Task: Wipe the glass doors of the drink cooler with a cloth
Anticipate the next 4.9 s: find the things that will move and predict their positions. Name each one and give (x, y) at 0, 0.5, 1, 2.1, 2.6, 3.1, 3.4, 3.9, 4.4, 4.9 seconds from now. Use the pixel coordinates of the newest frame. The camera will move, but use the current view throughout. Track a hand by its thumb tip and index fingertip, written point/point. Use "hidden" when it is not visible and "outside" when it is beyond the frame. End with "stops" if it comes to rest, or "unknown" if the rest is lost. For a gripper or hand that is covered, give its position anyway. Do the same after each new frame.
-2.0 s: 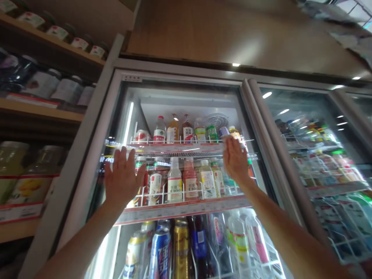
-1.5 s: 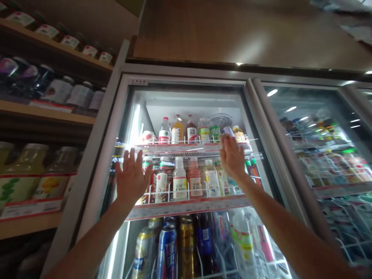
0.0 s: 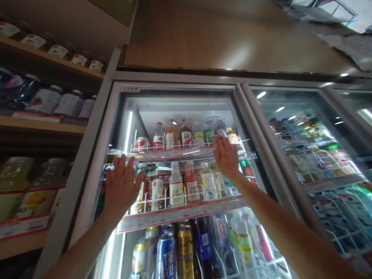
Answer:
small pale cloth: (218, 138) (197, 140) (187, 152) (147, 156) (140, 156) (136, 156) (234, 159) (237, 162) (227, 165) (224, 179)
left hand: (141, 171)/(133, 158) (142, 172)/(133, 158) (193, 164)/(191, 151) (169, 162)/(159, 152) (161, 161)/(155, 150) (165, 159)/(160, 147) (233, 175)/(233, 163) (236, 178)/(237, 165) (223, 180)/(223, 167) (218, 196)/(220, 180)
right hand: (215, 151)/(214, 139) (196, 154)/(195, 141) (200, 160)/(198, 143) (239, 164)/(236, 151) (239, 163)/(236, 151) (243, 162)/(242, 149) (244, 162)/(245, 148) (244, 161)/(242, 149) (249, 161)/(247, 147) (247, 162)/(244, 149)

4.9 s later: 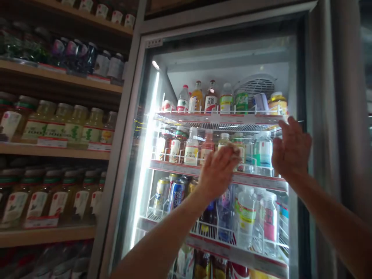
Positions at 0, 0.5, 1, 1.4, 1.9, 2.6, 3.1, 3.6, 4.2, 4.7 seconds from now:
small pale cloth: (234, 151) (214, 141) (206, 143) (171, 136) (152, 148) (214, 160) (193, 169) (190, 168) (145, 172) (167, 174)
left hand: (222, 165)/(228, 152) (211, 161)/(214, 147) (206, 163)/(208, 148) (187, 152)/(185, 137) (169, 161)/(164, 148) (211, 180)/(209, 162) (190, 185)/(193, 169) (188, 187)/(192, 172) (163, 188)/(161, 174) (171, 192)/(171, 177)
right hand: (273, 139)/(279, 121) (270, 138)/(276, 121) (270, 138)/(277, 122) (267, 139)/(274, 123) (260, 145)/(267, 131) (251, 163)/(257, 145) (233, 183)/(234, 165) (235, 184)/(235, 165) (240, 189)/(241, 170) (255, 209)/(260, 189)

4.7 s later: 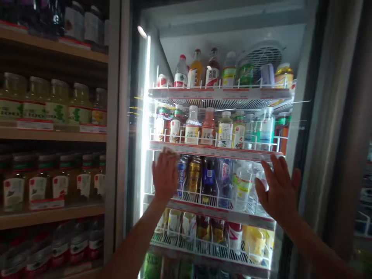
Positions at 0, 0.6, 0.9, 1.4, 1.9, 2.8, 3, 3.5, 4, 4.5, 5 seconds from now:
small pale cloth: (169, 153) (164, 163) (227, 184) (214, 176) (228, 190) (198, 151) (197, 145) (223, 141) (268, 147) (281, 185) (248, 119)
left hand: (174, 169)/(173, 156) (175, 178)/(175, 166) (218, 197)/(226, 185) (208, 191)/(213, 179) (218, 201)/(226, 191) (200, 167)/(202, 155) (199, 160)/(202, 148) (218, 155)/(226, 143) (257, 155)/(271, 146) (262, 187)/(284, 183) (240, 143)/(252, 131)
right hand: (255, 179)/(262, 161) (251, 195)/(257, 178) (233, 199)/(237, 182) (232, 200)/(235, 182) (234, 200)/(237, 183) (248, 194)/(252, 176) (254, 185)/(260, 167) (260, 172)/(270, 153) (286, 173)/(301, 153) (309, 180)/(326, 158) (282, 170)/(294, 151)

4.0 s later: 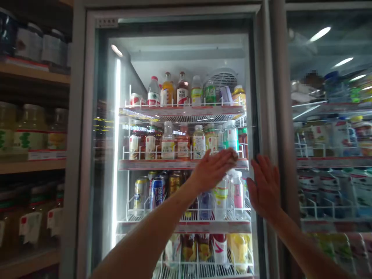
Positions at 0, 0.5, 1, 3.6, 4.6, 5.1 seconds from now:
small pale cloth: (232, 156) (246, 189) (213, 133) (156, 183) (182, 158) (202, 126)
left hand: (225, 164)/(234, 155) (232, 193)/(248, 186) (210, 155)/(218, 143) (143, 191)/(155, 180) (187, 179)/(190, 164) (213, 152)/(217, 138)
right hand: (247, 177)/(253, 159) (263, 182)/(268, 162) (244, 175)/(248, 158) unknown

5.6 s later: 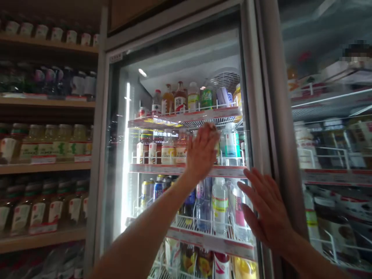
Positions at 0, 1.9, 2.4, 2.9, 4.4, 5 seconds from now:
small pale cloth: (210, 130) hidden hidden hidden (1, 109) outside
framed glass cooler door: (174, 170) hidden hidden outside stops

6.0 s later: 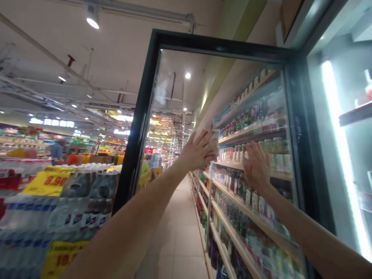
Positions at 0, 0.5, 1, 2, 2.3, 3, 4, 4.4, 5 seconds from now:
small pale cloth: (210, 141) (184, 127) (163, 126) (276, 132) (218, 138) (282, 147) (233, 150) (273, 132) (228, 150)
left hand: (207, 149)/(208, 133) (195, 142)/(193, 125) (177, 145)/(172, 128) (169, 143)/(162, 127) (186, 153)/(183, 137) (197, 168)/(197, 150) stops
right hand: (244, 159)/(245, 144) (248, 158)/(247, 145) (246, 159)/(246, 146) (254, 136)/(258, 127) (215, 159)/(212, 146) (262, 154)/(266, 144) (231, 166)/(229, 151) (257, 140)/(260, 129) (230, 164)/(228, 151)

